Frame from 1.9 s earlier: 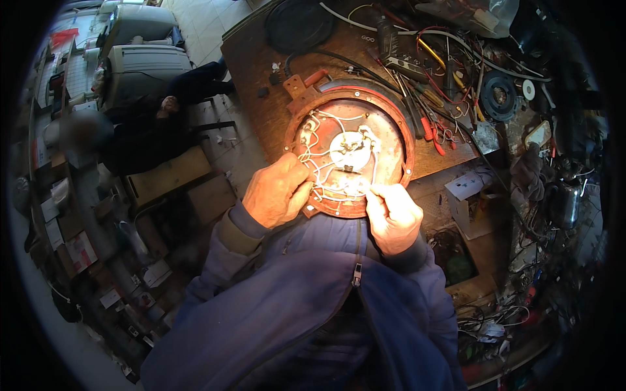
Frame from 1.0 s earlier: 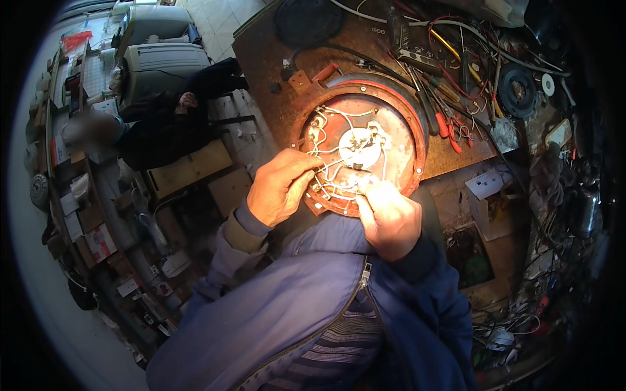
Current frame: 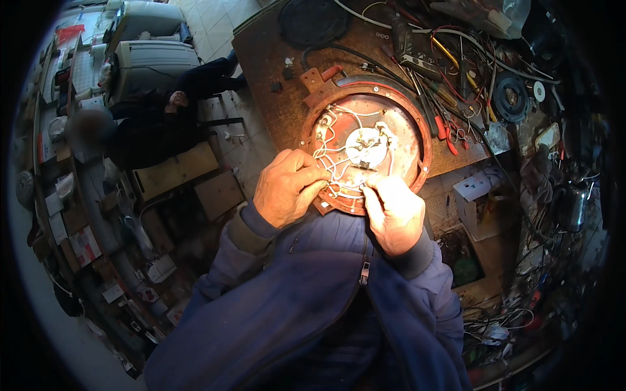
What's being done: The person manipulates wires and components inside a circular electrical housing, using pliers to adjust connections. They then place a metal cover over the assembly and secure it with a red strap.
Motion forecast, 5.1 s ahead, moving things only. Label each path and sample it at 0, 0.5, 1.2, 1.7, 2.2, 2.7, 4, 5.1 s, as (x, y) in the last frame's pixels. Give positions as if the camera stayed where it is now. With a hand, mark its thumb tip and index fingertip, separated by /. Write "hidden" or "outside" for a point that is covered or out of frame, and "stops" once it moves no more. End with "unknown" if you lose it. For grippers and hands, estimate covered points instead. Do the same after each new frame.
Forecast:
metal scissors: (458, 127) (458, 127) (458, 127) (458, 127) (455, 125) (458, 178) (353, 214) (359, 213)
left hand: (320, 185)/(326, 174) (320, 185)/(326, 175) (318, 186)/(320, 180) (323, 186)/(326, 175) (319, 184)/(322, 176) (326, 182)/(325, 176) (334, 183)/(332, 177) (333, 184)/(329, 178)
right hand: (372, 189)/(373, 181) (395, 187)/(396, 178) (396, 183)/(397, 175) (421, 182)/(423, 176) (450, 141)/(456, 132) (455, 190)/(458, 178) (375, 239)/(391, 226) (378, 237)/(396, 223)

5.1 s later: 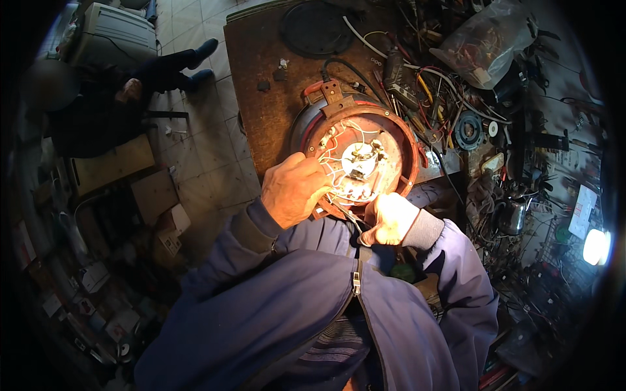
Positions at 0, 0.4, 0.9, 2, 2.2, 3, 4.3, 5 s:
red and steel electric cooker with exposed wiring: (357, 156) (357, 157) (357, 157) (360, 158) (361, 157) (358, 158) (355, 157) (331, 159)
metal scissors: (353, 218) (353, 218) (353, 218) (424, 187) (423, 159) (419, 127) hidden hidden
left hand: (328, 191)/(327, 185) (328, 191)/(326, 186) (327, 191)/(326, 186) (336, 172)/(336, 164) (366, 146)/(368, 138) (278, 103)/(268, 91) (337, 203)/(300, 152) (284, 160)/(272, 134)
right hand: (363, 240)/(376, 228) (362, 240)/(376, 230) (363, 239)/(374, 229) (413, 202)/(417, 196) (410, 176)/(415, 176) (408, 141)/(410, 141) (419, 144)/(414, 143) (396, 164)/(397, 164)

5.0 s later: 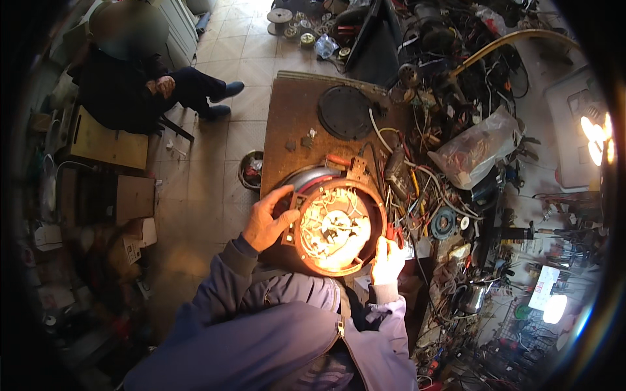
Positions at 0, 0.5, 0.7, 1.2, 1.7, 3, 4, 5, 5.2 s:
red and steel electric cooker with exposed wiring: (333, 223) (319, 214) (314, 212) (315, 214) (316, 213) (317, 213) (326, 215) stops
dark electric drill: (396, 173) (396, 173) (396, 173) (393, 168) (392, 168) (419, 183) (428, 207) stops
left hand: (296, 212)/(290, 188) (271, 180)/(270, 172) (264, 180)/(262, 177) (263, 177)/(263, 182) (270, 175)/(270, 179) (271, 175)/(269, 177) (278, 190)/(276, 179) (273, 185)/(273, 171) (275, 181)/(277, 165)
right hand: (380, 240)/(380, 241) (357, 238)/(360, 247) (373, 230)/(372, 238) (390, 195)/(400, 181) (390, 192)/(403, 179) (423, 202)/(431, 186) (373, 218)/(377, 203) (364, 217)/(372, 204) (364, 217)/(370, 203)

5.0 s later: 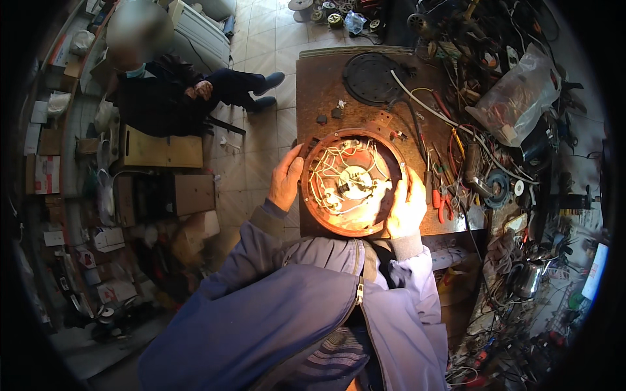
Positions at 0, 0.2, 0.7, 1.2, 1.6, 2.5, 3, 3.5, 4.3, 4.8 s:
left hand: (301, 158)/(304, 146) (302, 153)/(306, 140) (301, 153)/(305, 141) (302, 153)/(307, 143) (300, 154)/(308, 145) (296, 173)/(297, 162) (301, 174)/(300, 164) (309, 184)/(306, 169) (307, 188)/(305, 174) (313, 186)/(310, 169)
right hand: (400, 183)/(409, 168) (400, 183)/(407, 168) (401, 183)/(408, 168) (402, 184)/(408, 168) (402, 184)/(408, 167) (402, 185)/(406, 171) (407, 187)/(412, 171) (414, 191)/(420, 176) (433, 192)/(434, 188) (473, 185)/(484, 176)

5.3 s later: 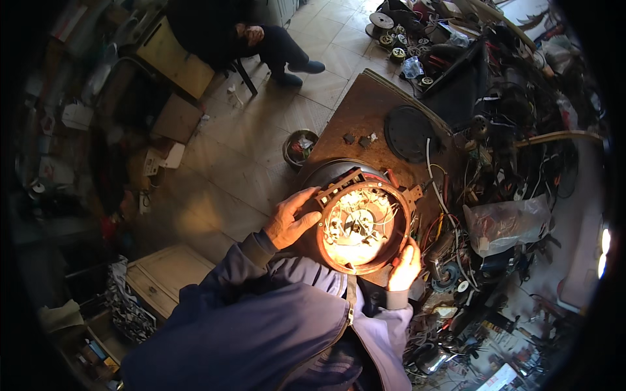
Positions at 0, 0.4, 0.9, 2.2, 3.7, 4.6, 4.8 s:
red and steel electric cooker with exposed wiring: (359, 220) (359, 219) (358, 216) (370, 238) (363, 221) stops
left hand: (317, 216)/(315, 191) (323, 223)/(324, 197) (333, 231)/(353, 182) (295, 150)/(297, 134) (333, 242)/(338, 197) (329, 244)/(338, 197) (328, 243)/(333, 194)
right hand: (409, 247)/(409, 240) (408, 248)/(404, 250) (405, 248)/(407, 249) (401, 267)/(405, 262) (418, 255)/(413, 256) (411, 270)/(410, 266) (404, 267)/(403, 262)

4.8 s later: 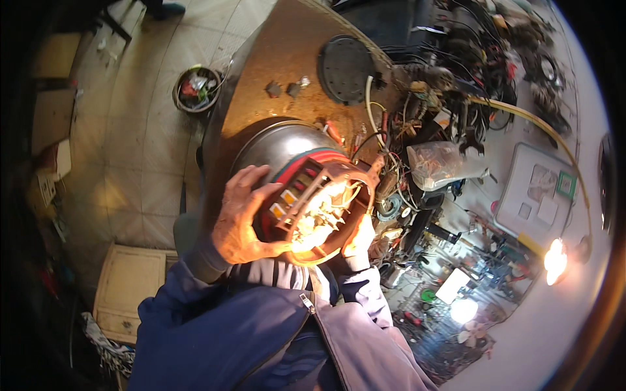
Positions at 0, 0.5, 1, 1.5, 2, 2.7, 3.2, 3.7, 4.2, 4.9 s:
red and steel electric cooker with exposed wiring: (308, 194) (288, 186) (265, 168) (281, 177) (305, 196) (304, 195) (305, 196) (305, 196) (295, 198) (284, 188)
round metal bottom cover: (346, 70) (346, 70) (346, 70) (346, 70) (346, 70) (338, 71) (342, 69) (382, 59) (380, 192) (391, 225)
left hand: (289, 244)/(277, 184) (232, 210)/(223, 175) (203, 194)/(197, 174) (225, 199)/(215, 182) (256, 216)/(236, 196) (260, 222)/(234, 194) (262, 222)/(236, 194) (262, 220)/(241, 194) (236, 189)/(235, 182) (231, 156)/(226, 132)
right hand: (355, 217)/(352, 210) (338, 212)/(330, 211) (362, 228)/(359, 226) (359, 143)/(357, 141) (347, 84)/(349, 93) (345, 95)/(344, 99) (353, 94)/(349, 97) (396, 92)/(392, 91) (386, 204)/(388, 205) (381, 224)/(385, 226)

